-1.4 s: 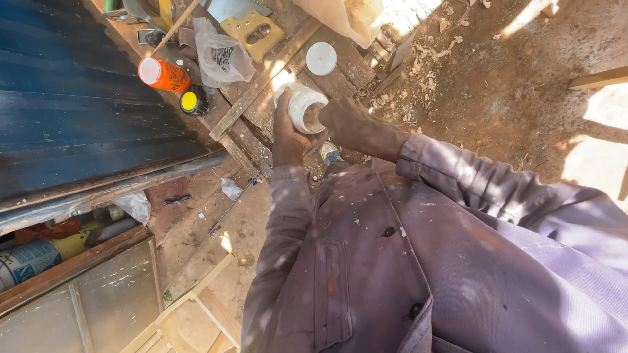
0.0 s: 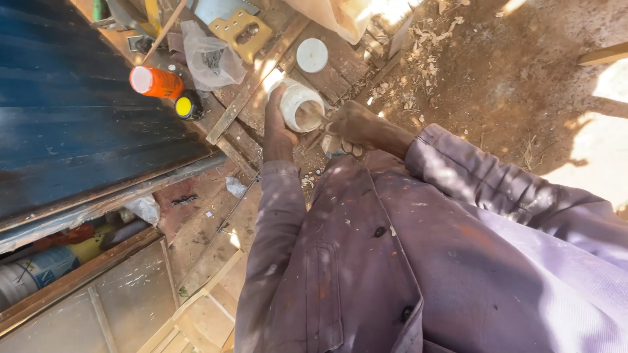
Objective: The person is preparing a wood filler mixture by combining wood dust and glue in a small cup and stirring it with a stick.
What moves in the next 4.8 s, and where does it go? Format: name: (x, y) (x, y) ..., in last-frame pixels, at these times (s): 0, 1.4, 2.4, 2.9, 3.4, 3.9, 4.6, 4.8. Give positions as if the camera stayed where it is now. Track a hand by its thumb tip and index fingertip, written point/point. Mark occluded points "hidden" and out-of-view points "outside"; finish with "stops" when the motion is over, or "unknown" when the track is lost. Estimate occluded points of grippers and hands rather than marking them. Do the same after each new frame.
white plastic jar: (300, 106) (299, 104) (299, 104) (293, 109) (289, 115) (283, 118) (278, 125) (278, 124)
flat wooden stirring stick: (320, 118) (316, 122) (315, 108) (304, 131) (292, 134) (295, 142) (311, 149) (305, 150)
left hand: (280, 82)/(296, 96) (288, 83)/(298, 98) (282, 83)/(297, 96) (282, 85)/(295, 99) (271, 92)/(288, 101) (275, 97)/(289, 103) (271, 108)/(285, 116) (267, 106)/(284, 111)
right hand: (332, 124)/(332, 132) (354, 129)/(338, 131) (345, 120)/(333, 119) (325, 130)/(319, 139) (308, 147)/(305, 153) (314, 143)/(305, 142) (325, 156)/(324, 163) (324, 159)/(320, 163)

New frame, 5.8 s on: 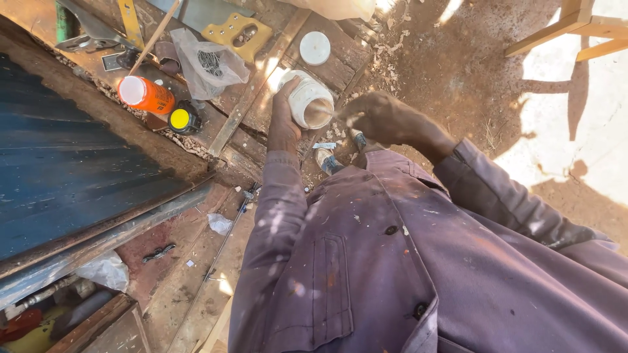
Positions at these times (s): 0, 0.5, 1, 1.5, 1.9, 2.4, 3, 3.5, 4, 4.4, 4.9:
white plastic jar: (308, 100) (312, 100) (315, 99) (312, 100) (312, 97) (314, 96) (320, 83) (331, 84) (335, 89) (326, 90) (341, 86)
flat wooden stirring stick: (332, 115) (331, 125) (335, 110) (335, 117) (325, 125) (321, 116) (335, 88) (347, 93) (374, 107) (386, 98) (382, 91)
left hand: (298, 76)/(309, 92) (300, 72)/(310, 88) (306, 70)/(316, 88) (303, 75)/(314, 87) (304, 74)/(313, 83) (309, 70)/(317, 80) (311, 54)/(318, 79) (323, 55)/(323, 69) (330, 58)/(329, 70) (319, 58)/(319, 72) (340, 54)/(329, 77)
right hand: (350, 118)/(338, 118) (352, 137)/(338, 137) (348, 131)/(349, 131) (354, 130)/(370, 135) (331, 128)/(338, 147) (316, 122)/(319, 138) (351, 110)/(349, 109) (375, 114)/(363, 115) (412, 113)/(396, 118) (434, 103)/(414, 107) (416, 99)/(399, 111)

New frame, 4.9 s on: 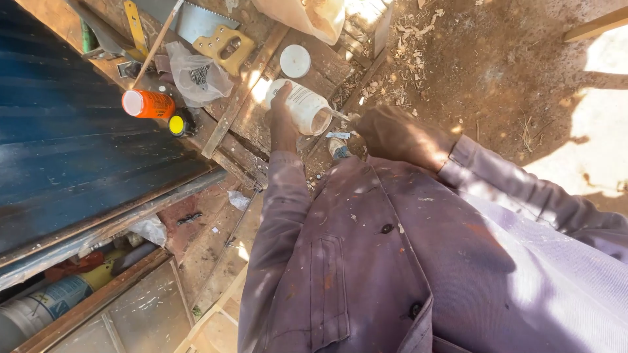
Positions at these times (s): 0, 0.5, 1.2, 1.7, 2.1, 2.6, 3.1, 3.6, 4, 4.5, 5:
white plastic jar: (303, 107) (304, 106) (288, 105) (304, 97) (303, 103) (297, 103) (293, 99) (296, 102) (301, 103) stops
flat wooden stirring stick: (339, 116) (343, 129) (319, 108) (321, 100) (325, 111) (318, 117) (311, 95) (303, 114) (322, 118) (318, 126) (336, 125)
left hand: (297, 78)/(295, 95) (296, 81)/(299, 93) (262, 85)/(284, 92) (281, 69)/(294, 82) (287, 75)/(295, 82) (281, 75)/(291, 79) (271, 81)/(291, 89) (280, 78)/(293, 85) (284, 79)/(296, 85) stops
right hand: (371, 127)/(359, 135) (379, 137)/(366, 148) (350, 116)/(344, 125) (339, 123)/(339, 123) (343, 116)/(342, 121) (334, 115)/(328, 116) (331, 109)/(333, 126) (335, 123)/(331, 129) (354, 128)/(361, 129) (342, 130)/(339, 137) (370, 128)/(349, 132)

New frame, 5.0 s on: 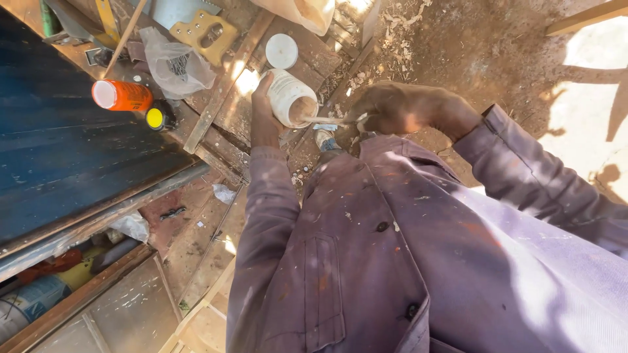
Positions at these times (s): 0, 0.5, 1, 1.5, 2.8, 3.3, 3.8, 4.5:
flat wooden stirring stick: (327, 121) (304, 110) (310, 119) (304, 109) (332, 114) (340, 133) (333, 115) (326, 117)
left hand: (274, 69)/(284, 75) (253, 80)/(285, 82) (264, 81)/(283, 85) (271, 74)/(286, 80) (280, 75)/(289, 78) (295, 76)/(300, 85) (273, 84)/(287, 86) (290, 74)/(294, 79)
right hand: (363, 124)/(341, 128) (330, 127)/(332, 132) (341, 129)/(335, 137) (330, 125)/(330, 128) (360, 112)/(346, 113) (376, 135)/(371, 148) (362, 125)/(347, 126) (344, 122)/(345, 133)

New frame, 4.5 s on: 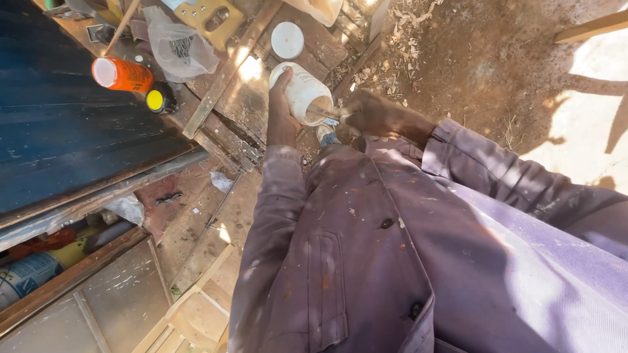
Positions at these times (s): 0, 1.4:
flat wooden stirring stick: (329, 114) (308, 98)
left hand: (296, 68)/(299, 74) (276, 66)/(294, 74)
right hand: (346, 120)/(347, 131) (333, 112)/(327, 121)

